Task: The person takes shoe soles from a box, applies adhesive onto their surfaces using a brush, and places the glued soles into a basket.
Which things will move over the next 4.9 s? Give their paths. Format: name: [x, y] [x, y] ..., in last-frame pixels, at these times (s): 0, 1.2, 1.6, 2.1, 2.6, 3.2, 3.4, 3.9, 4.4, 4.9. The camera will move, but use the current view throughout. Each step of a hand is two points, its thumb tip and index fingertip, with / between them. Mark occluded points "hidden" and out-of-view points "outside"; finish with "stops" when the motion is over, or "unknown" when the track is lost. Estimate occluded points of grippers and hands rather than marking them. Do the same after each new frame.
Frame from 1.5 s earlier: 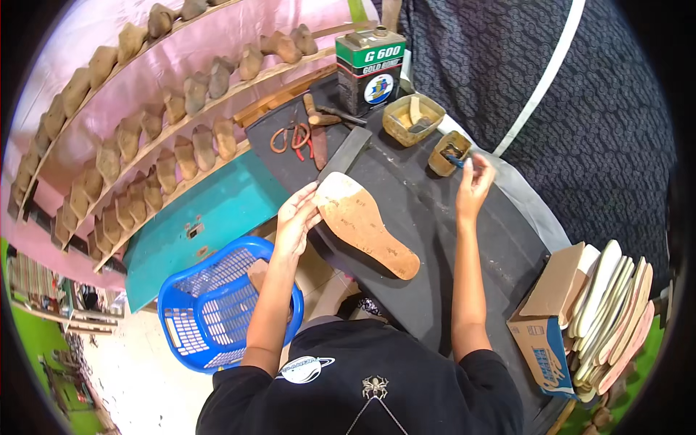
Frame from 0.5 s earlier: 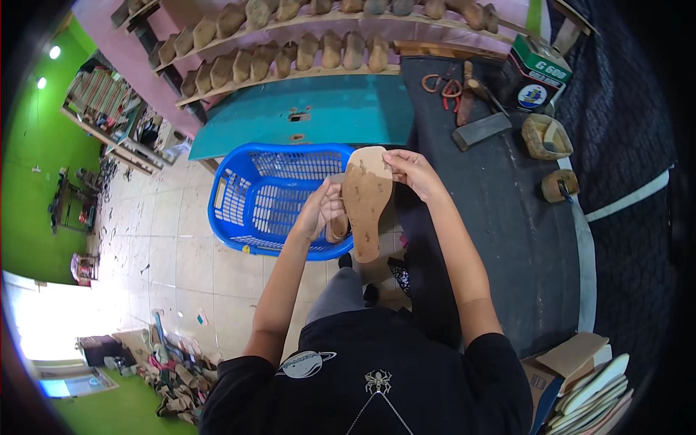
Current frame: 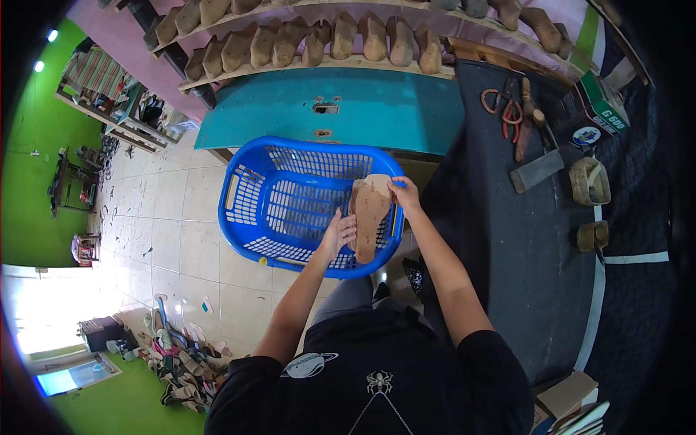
tan shoe sole: [371, 215] [366, 215] [365, 214] [363, 214] [369, 196] stops
left hand: [336, 209]/[355, 216] [346, 207]/[349, 215] [343, 192]/[349, 199] [341, 195]/[351, 201] [402, 195]/[395, 179] [559, 366]/[580, 352] [551, 418]/[572, 409] unknown
right hand: [386, 182]/[389, 179] [386, 188]/[381, 192] [389, 191]/[383, 197] unknown

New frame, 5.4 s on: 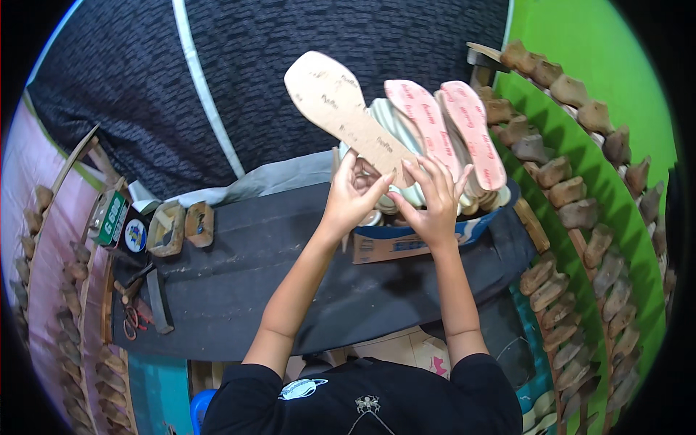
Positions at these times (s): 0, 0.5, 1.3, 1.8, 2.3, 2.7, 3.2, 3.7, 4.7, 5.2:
tan shoe sole: [348, 117] [230, 256] [236, 298] [235, 297] [233, 297] stops
blue-handled glue brush: [200, 225] [200, 225] [200, 225] [203, 228] [201, 222] [209, 252] [201, 303] [206, 303] [205, 311] [208, 311]
left hand: [390, 177]/[373, 140] [184, 266]/[185, 250] [196, 300]/[199, 297] [195, 300]/[195, 295] stops
right hand: [395, 193]/[409, 162] [287, 274]/[278, 254] [232, 256]/[224, 236] [207, 232]/[207, 224] [207, 224]/[208, 216] [223, 254]/[223, 245] [218, 309]/[212, 299] [222, 305]/[217, 297] [221, 314]/[213, 307] [223, 313]/[216, 306]

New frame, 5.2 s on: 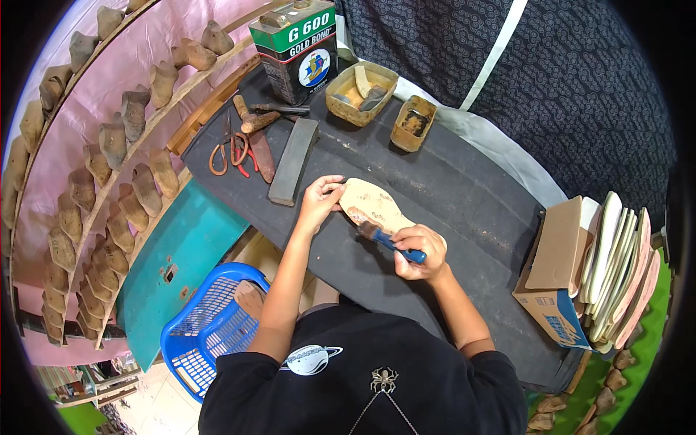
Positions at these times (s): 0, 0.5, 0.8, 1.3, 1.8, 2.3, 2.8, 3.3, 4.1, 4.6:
blue-handled glue brush: [390, 241] [388, 241] [396, 247] [403, 235] [396, 221] [393, 215] [393, 215] [443, 158] [440, 128] [403, 209]
right hand: [396, 250]/[404, 243] [396, 252]/[402, 246] [403, 254]/[407, 248] [409, 239]/[417, 235] [406, 225]/[412, 221] [403, 223]/[409, 216] [407, 222]/[410, 216] [460, 163]/[463, 159] [450, 136]/[454, 131] [421, 213]/[425, 207]

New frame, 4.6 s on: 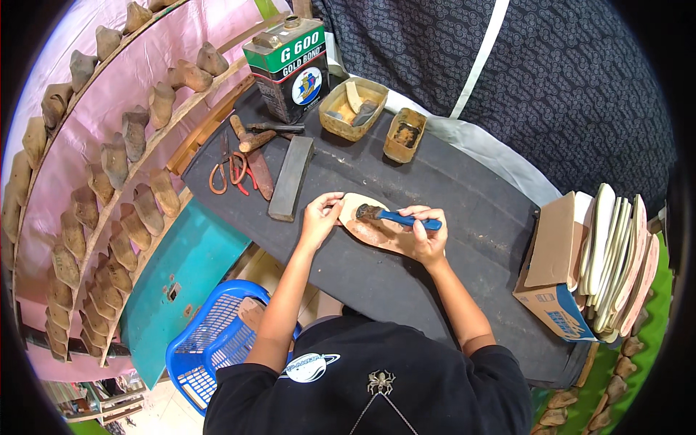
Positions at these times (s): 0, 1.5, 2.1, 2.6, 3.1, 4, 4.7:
blue-handled glue brush: [398, 219] [397, 208] [402, 207] [407, 202] [420, 202] [432, 229] [434, 250]
right hand: [416, 221]/[420, 216] [412, 208]/[412, 205] [422, 204]/[421, 204] [427, 199]/[427, 199] [442, 196]/[440, 197] [434, 220]/[446, 221] [438, 240]/[449, 244]

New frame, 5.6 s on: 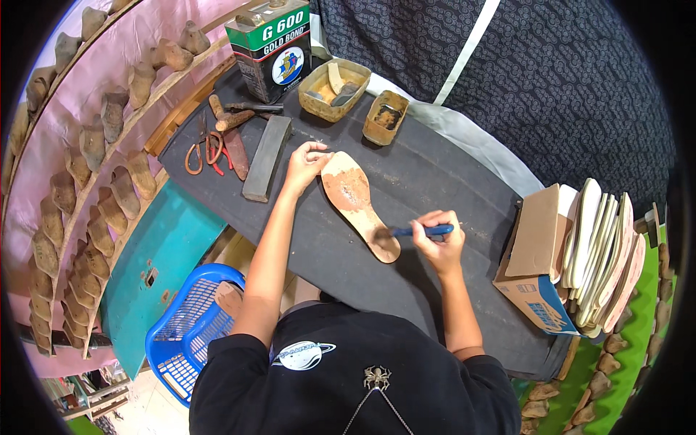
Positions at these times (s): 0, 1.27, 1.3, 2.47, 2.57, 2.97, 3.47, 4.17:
blue-handled glue brush: [413, 232] [390, 236] [391, 233] [375, 231] [384, 241] [421, 121] [400, 115] [403, 183]
right hand: [410, 229]/[426, 222] [376, 231]/[391, 226] [378, 231]/[393, 225] [366, 223]/[380, 223] [374, 233]/[388, 233] [429, 124]/[437, 122] [397, 114]/[406, 114] [410, 189]/[422, 184]

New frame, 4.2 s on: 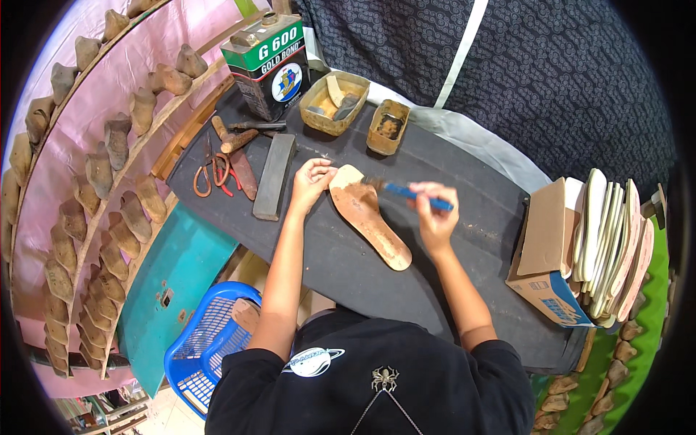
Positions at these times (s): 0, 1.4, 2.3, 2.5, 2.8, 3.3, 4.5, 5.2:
blue-handled glue brush: [409, 192] [405, 253] [423, 263] [432, 264] [446, 248] [415, 228] [429, 258] [416, 253]
right hand: [417, 198]/[427, 192] [406, 256]/[416, 256] [422, 257]/[431, 259] [430, 253]/[439, 255] [456, 224]/[460, 229] [424, 226]/[430, 227] [428, 245]/[440, 248] [414, 246]/[425, 253]

